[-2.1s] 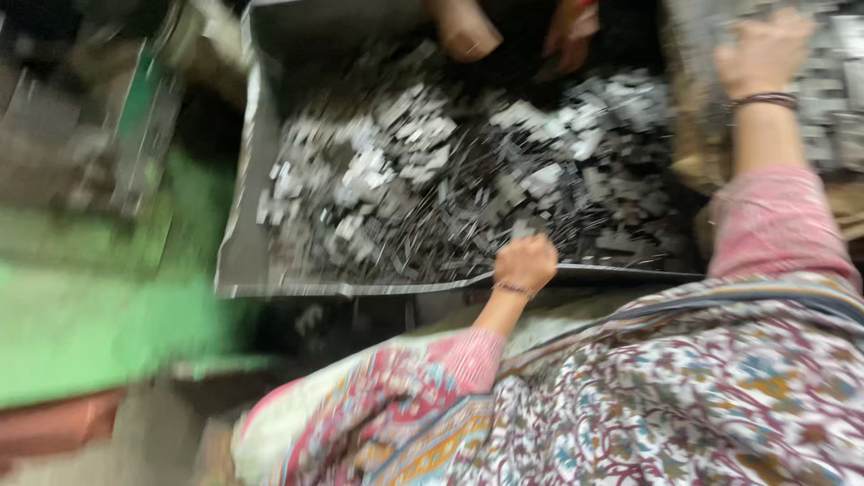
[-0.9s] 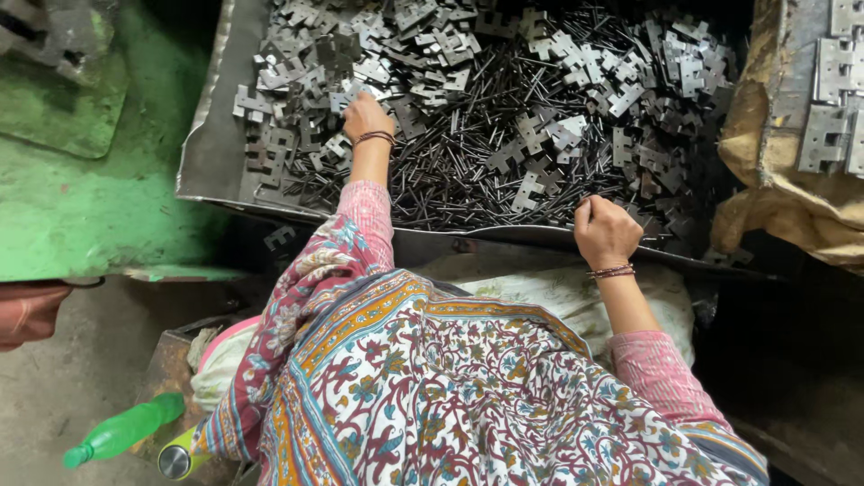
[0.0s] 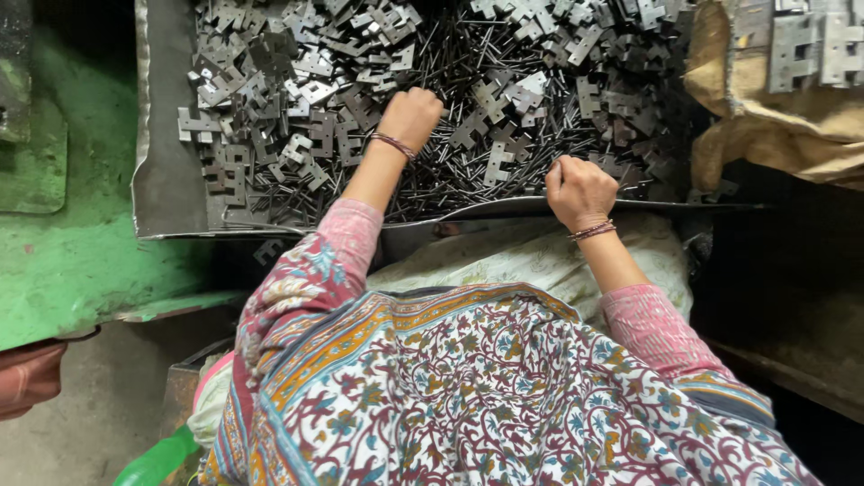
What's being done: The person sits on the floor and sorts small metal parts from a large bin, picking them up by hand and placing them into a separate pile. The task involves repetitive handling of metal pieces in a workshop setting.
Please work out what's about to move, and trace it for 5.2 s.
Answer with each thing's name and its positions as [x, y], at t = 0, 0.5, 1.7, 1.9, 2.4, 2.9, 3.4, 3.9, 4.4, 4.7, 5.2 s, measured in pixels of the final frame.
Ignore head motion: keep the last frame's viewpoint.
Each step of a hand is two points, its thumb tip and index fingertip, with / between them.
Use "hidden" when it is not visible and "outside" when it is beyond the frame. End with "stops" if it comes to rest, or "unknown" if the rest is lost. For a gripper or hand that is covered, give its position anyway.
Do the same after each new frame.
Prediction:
notched metal hinge plate: [348, 104] [405, 110] [414, 106] hidden hidden hidden hidden [463, 104] [472, 122] [479, 131] [481, 136]
thin metal hinge pin: hidden hidden hidden hidden hidden hidden hidden hidden [495, 148] [495, 144] [488, 130]
left hand: [430, 113]/[428, 114] [433, 115]/[430, 114] [436, 130]/[438, 130] [444, 125]/[446, 124] [441, 131]/[445, 131] [443, 129]/[450, 122] [443, 119]/[442, 120] [471, 118]/[468, 110] [489, 124]/[488, 117] [488, 126]/[486, 119] [479, 129]/[483, 121]
right hand: [556, 163]/[558, 172] [555, 165]/[560, 175] [560, 165]/[565, 173] [560, 164]/[564, 173] [562, 163]/[565, 173] [563, 161]/[566, 171] [565, 159]/[569, 168] [568, 154]/[572, 162] [495, 154]/[501, 147] [496, 151]/[500, 147] [503, 142]/[504, 138]

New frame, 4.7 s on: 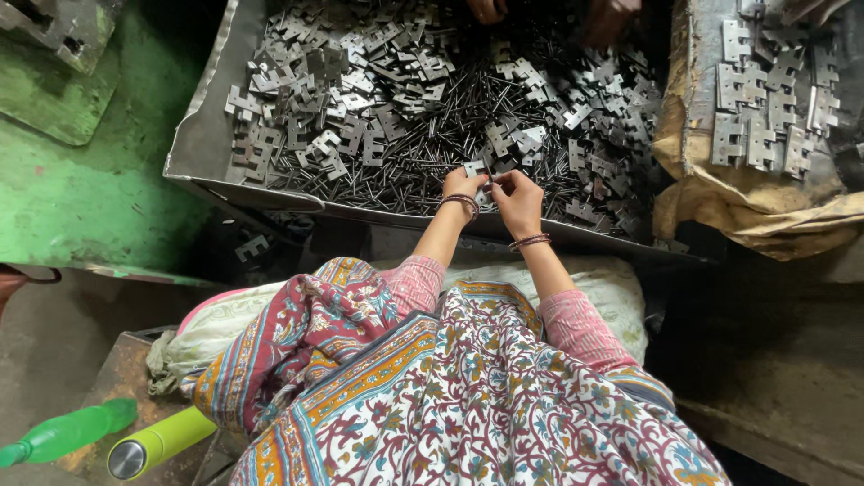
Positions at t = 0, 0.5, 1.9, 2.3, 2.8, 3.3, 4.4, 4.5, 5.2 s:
notched metal hinge plate: [478, 178] [479, 181] [474, 180] [479, 183] [477, 181] [480, 171] [480, 190] [479, 193] [548, 156]
notched metal hinge plate: hidden hidden [500, 131] [512, 158] [482, 179] [481, 152] [486, 196] [485, 200] [552, 165]
left hand: [486, 175]/[486, 170] [479, 175]/[483, 170] [469, 163]/[475, 163] [467, 158]/[478, 163] [464, 151]/[483, 162] [475, 157]/[489, 164] [476, 177]/[480, 179] [473, 176]/[478, 180] [500, 179]/[497, 164]
right hand: [495, 183]/[498, 182] [503, 175]/[505, 172] [502, 152]/[501, 146] [536, 142]/[526, 139] [483, 163]/[474, 161] [488, 158]/[473, 140] [480, 205]/[483, 183] [481, 211]/[482, 188] [547, 173]/[553, 153]

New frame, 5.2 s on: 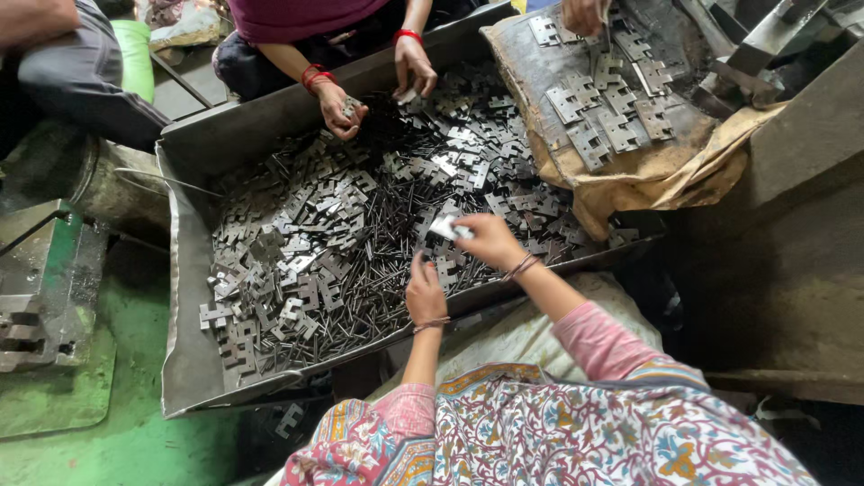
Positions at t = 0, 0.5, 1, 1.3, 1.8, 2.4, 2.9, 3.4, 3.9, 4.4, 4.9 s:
notched metal hinge plate: [450, 227] [561, 60] hidden hidden hidden hidden hidden hidden hidden hidden hidden
notched metal hinge plate: [458, 231] [565, 63] hidden hidden hidden hidden hidden hidden hidden hidden hidden
notched metal hinge plate: hidden hidden hidden hidden [321, 263] [318, 271] [381, 281] [381, 281] [381, 281] [381, 281] hidden
left hand: [429, 264]/[421, 253] [454, 264]/[450, 262] [454, 254]/[451, 258] [437, 274]/[436, 271] [330, 289]/[333, 281] [324, 297]/[322, 289] [384, 289]/[389, 265] [387, 297]/[393, 267] [389, 283]/[389, 256] [389, 286]/[395, 266] [364, 274]/[365, 263]
right hand: [457, 240]/[453, 222] [565, 69]/[566, 63] [535, 108]/[527, 100] [465, 261]/[464, 258] [474, 257]/[478, 259] [474, 259]/[480, 263] [495, 252]/[479, 226] [588, 473]/[543, 451] outside/[599, 475] unknown

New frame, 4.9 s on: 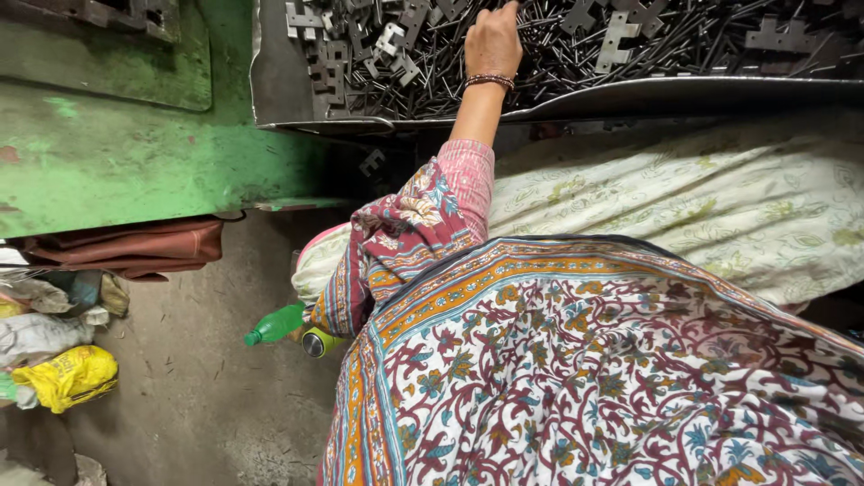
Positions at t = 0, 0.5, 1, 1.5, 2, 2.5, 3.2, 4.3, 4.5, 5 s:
notched metal hinge plate: hidden hidden hidden [546, 27] [552, 68] [545, 53] [520, 51] [522, 78] [539, 76] [566, 86]
notched metal hinge plate: hidden hidden hidden hidden hidden hidden outside [543, 58] [589, 23] [673, 61]
left hand: [505, 25]/[511, 6] [527, 41]/[535, 32] [553, 36]/[554, 38] [548, 38]/[540, 28] [561, 53]/[560, 59] [557, 55]/[555, 42] [552, 59]/[551, 47] [531, 27]/[556, 51] [553, 40]/[567, 50] [561, 55]/[566, 62]

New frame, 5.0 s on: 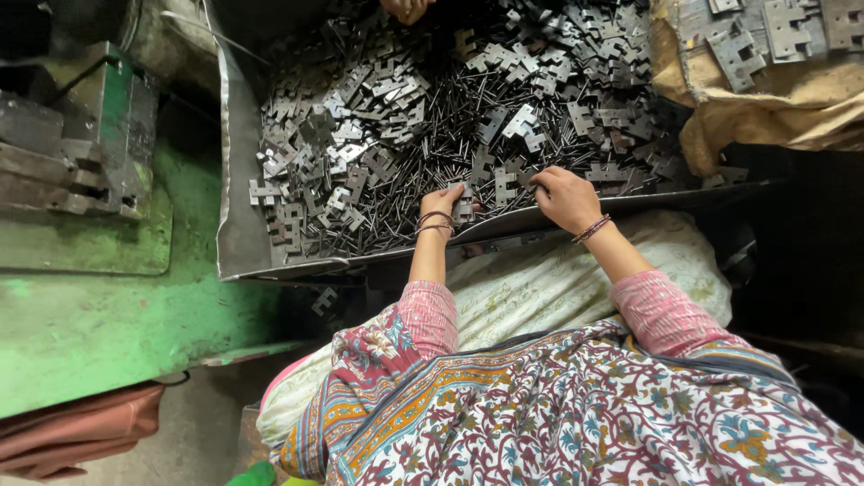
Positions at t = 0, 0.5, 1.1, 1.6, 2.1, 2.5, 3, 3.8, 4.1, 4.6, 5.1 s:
notched metal hinge plate: [462, 201] [454, 193] [467, 182] [471, 193] hidden hidden hidden hidden hidden hidden hidden
notched metal hinge plate: [528, 178] [534, 177] [473, 180] [476, 193] hidden hidden hidden hidden hidden hidden hidden
left hand: [461, 186]/[465, 190] [456, 186]/[455, 185] [466, 180]/[461, 170] [463, 181]/[461, 168] [480, 185]/[476, 186] [480, 187]/[475, 196] [479, 184]/[477, 187] [395, 184]/[399, 182] [374, 171]/[364, 168] [383, 169]/[358, 158] [408, 177]/[413, 176]
right hand: [538, 186]/[533, 180] [541, 187]/[537, 182] [484, 208]/[486, 185] [493, 199]/[490, 193] outside outside [513, 166]/[513, 163] [527, 185]/[534, 196] stops

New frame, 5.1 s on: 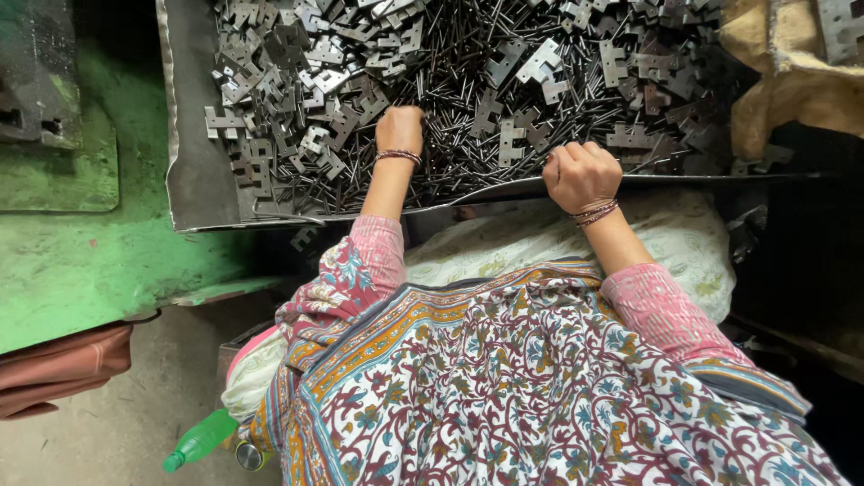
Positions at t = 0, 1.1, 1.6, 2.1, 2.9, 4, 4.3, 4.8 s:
notched metal hinge plate: hidden [479, 142] [482, 141] [488, 146] [494, 156] [489, 144] stops
notched metal hinge plate: [533, 130] [553, 128] [566, 89] [540, 126] [491, 136] [523, 131] [490, 150] [499, 139]
left hand: [411, 118]/[416, 116] [486, 132]/[488, 131] [496, 133]/[493, 130] [487, 120]/[490, 127] [486, 118]/[488, 141] [492, 130]/[500, 128] [482, 119]/[493, 126] [489, 128]/[497, 128]
right hand: [553, 153]/[560, 164] [560, 130]/[572, 120] [555, 115]/[562, 108] [532, 130]/[539, 118] [510, 149]/[501, 141] [526, 148]/[534, 107] [504, 171]/[498, 133] [501, 171]/[488, 135]

